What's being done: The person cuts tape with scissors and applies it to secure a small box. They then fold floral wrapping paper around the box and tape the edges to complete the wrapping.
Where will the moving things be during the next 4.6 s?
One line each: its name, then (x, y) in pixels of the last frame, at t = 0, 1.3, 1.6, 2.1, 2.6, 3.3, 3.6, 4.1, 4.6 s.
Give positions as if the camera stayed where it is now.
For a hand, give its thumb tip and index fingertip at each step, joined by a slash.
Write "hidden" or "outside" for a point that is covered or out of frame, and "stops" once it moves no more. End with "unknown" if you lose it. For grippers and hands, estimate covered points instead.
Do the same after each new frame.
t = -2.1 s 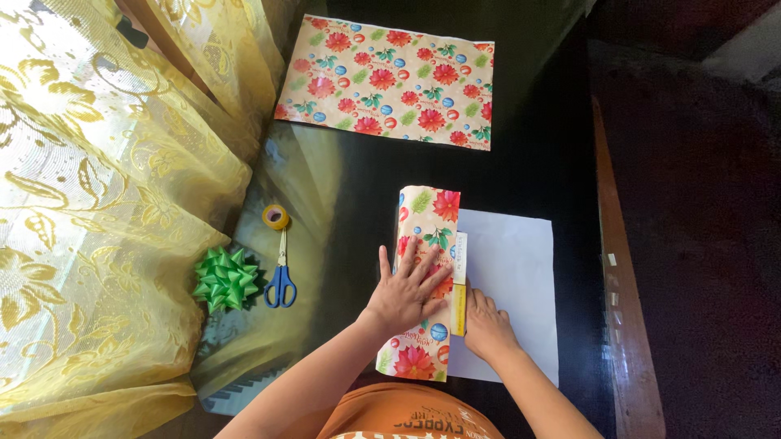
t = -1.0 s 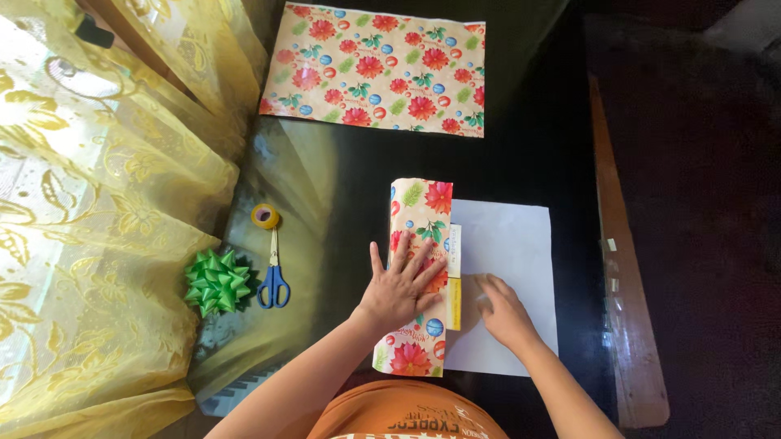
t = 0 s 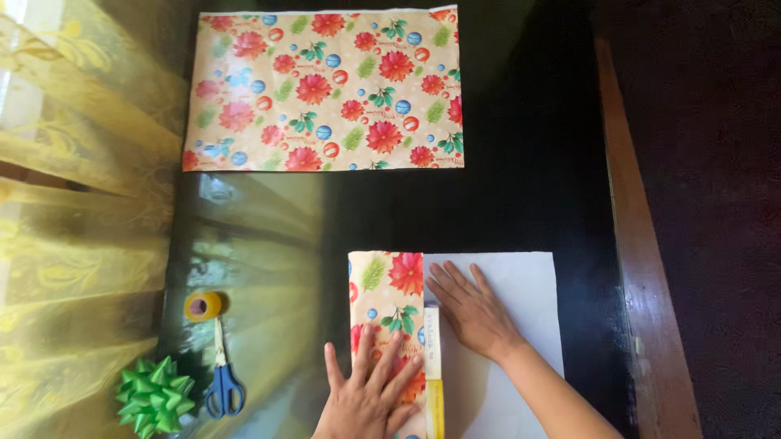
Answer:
floral wrapping paper sheet with white back: (449, 344) (453, 341) (450, 340) (450, 343) (458, 376) (447, 408) (444, 402) (445, 395) (447, 388)
left hand: (418, 409)/(417, 355) (415, 405)/(419, 353) (415, 406)/(416, 354) (413, 407)/(415, 353) (415, 411)/(420, 359) (416, 424)/(418, 372) (417, 418)/(420, 364) (419, 409)/(420, 357) (416, 392)/(406, 338)
right hand: (444, 309)/(430, 278) (443, 275)/(428, 253) (447, 284)/(429, 262) (435, 288)/(429, 252) (457, 408)/(453, 360) (474, 415)/(480, 373) (443, 380)/(450, 342) (429, 377)/(443, 335) (423, 376)/(441, 336)

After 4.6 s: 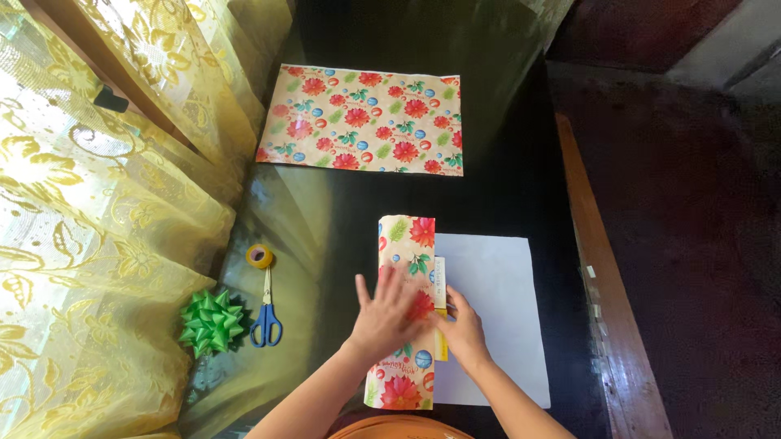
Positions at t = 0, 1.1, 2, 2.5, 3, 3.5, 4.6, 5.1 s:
floral wrapping paper sheet with white back: (449, 315) (450, 313) (450, 314) (450, 312) (450, 312) (440, 312) (412, 313) (412, 313)
white and yellow tea box pair: (441, 306) (443, 305) (404, 312) stops
left hand: (424, 320)/(416, 276) (414, 298)/(390, 258) (426, 314)/(430, 284) (426, 313)/(428, 282) (432, 318)/(413, 267) (394, 353)/(391, 321) (367, 279)/(375, 282) (358, 285)/(359, 279)
right hand: (428, 315)/(443, 286) (440, 307)/(444, 285) (449, 307)/(448, 291) (498, 326)/(501, 313) (461, 314)/(465, 299) (471, 333)/(467, 315) (461, 321)/(463, 300) (457, 318)/(461, 298)

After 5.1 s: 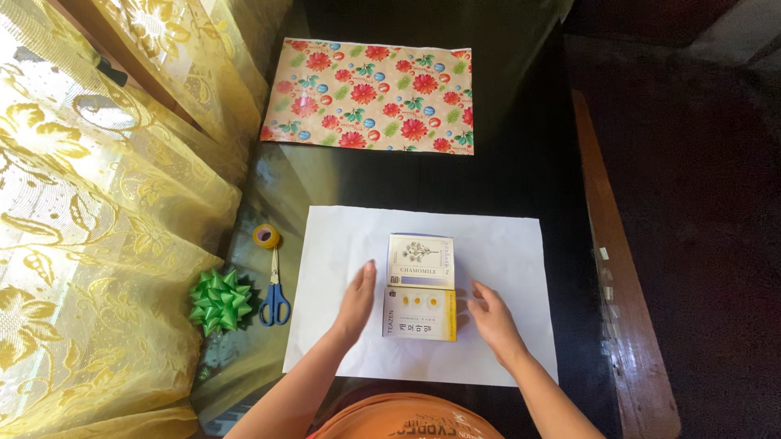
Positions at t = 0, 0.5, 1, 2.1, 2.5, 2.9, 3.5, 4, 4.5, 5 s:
floral wrapping paper sheet with white back: (422, 295) (422, 295) (423, 295) (455, 298) (460, 298) stops
left hand: (372, 268)/(371, 262) (320, 278)/(289, 259) (324, 279)/(295, 267) (405, 270)/(393, 246) (399, 294)/(397, 253) (416, 301)/(417, 253) (427, 296)/(409, 223) (432, 299)/(396, 250) stops
right hand: (470, 301)/(474, 282) (482, 319)/(483, 300) (480, 321)/(480, 303) (479, 322)/(478, 307) (479, 327)/(477, 306) (484, 333)/(477, 296) (482, 324)/(478, 301) (454, 277)/(453, 271) (444, 275)/(446, 279) (446, 274)/(447, 282)

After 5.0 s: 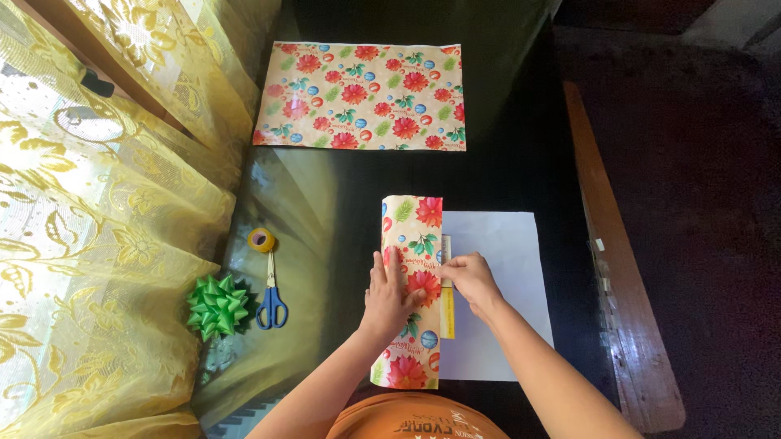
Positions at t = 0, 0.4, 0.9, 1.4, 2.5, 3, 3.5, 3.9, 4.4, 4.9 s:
floral wrapping paper sheet with white back: (454, 294) (454, 293) (456, 293) (457, 290) (457, 289) (457, 290) (457, 289) (455, 287) (460, 287) (421, 286)
left hand: (425, 295)/(389, 249) (426, 291)/(397, 248) (424, 299)/(406, 255) (427, 302)/(412, 255) (436, 305)/(415, 260) (437, 304)/(423, 260) stops
right hand: (437, 271)/(439, 278) (440, 270)/(439, 275) (444, 269)/(443, 273) (449, 267)/(447, 270) (453, 265)/(451, 268) (461, 263)/(459, 266) (453, 265)/(450, 263) (505, 280)/(512, 272) (524, 298)/(536, 299) (433, 294)/(442, 293)

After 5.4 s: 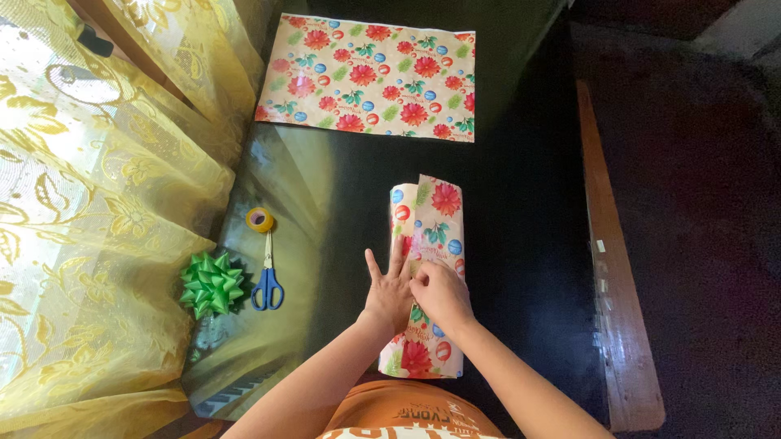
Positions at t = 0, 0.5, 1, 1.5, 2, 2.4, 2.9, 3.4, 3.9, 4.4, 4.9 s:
floral wrapping paper sheet with white back: (426, 279) (450, 282) (464, 284) stops
left hand: (410, 309)/(421, 265) (443, 299)/(432, 251) (446, 300)/(436, 250) (441, 304)/(429, 246) (444, 304)/(430, 247) (427, 284)/(416, 237) (427, 289)/(415, 237) (443, 327)/(440, 266) (445, 326)/(441, 266) (444, 337)/(443, 269) (445, 334)/(445, 264)
right hand: (413, 281)/(421, 284) (508, 286)/(521, 283) (461, 271)/(455, 263) (457, 268)/(452, 258) (453, 270)/(452, 260) (452, 270)/(450, 261) (450, 271)/(449, 260) (453, 269)/(453, 259) (460, 291)/(457, 266) (462, 266)/(456, 231) (460, 274)/(444, 237)

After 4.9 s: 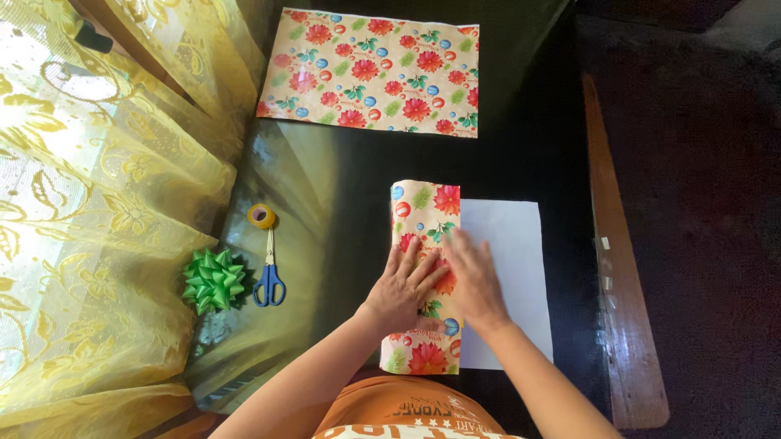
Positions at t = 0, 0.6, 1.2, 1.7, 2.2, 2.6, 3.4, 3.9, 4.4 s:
left hand: (445, 331)/(446, 261) (435, 301)/(431, 250) (416, 308)/(421, 265) (396, 312)/(423, 282) (427, 302)/(431, 260) (425, 307)/(429, 262) (431, 312)/(433, 257) (434, 312)/(446, 258) (427, 308)/(455, 261)
right hand: (460, 271)/(444, 234) (438, 292)/(438, 252) (440, 287)/(440, 253) (441, 290)/(439, 255) (438, 289)/(438, 255) (445, 279)/(461, 248) (447, 277)/(463, 249) (445, 286)/(460, 246) (472, 291)/(470, 266)

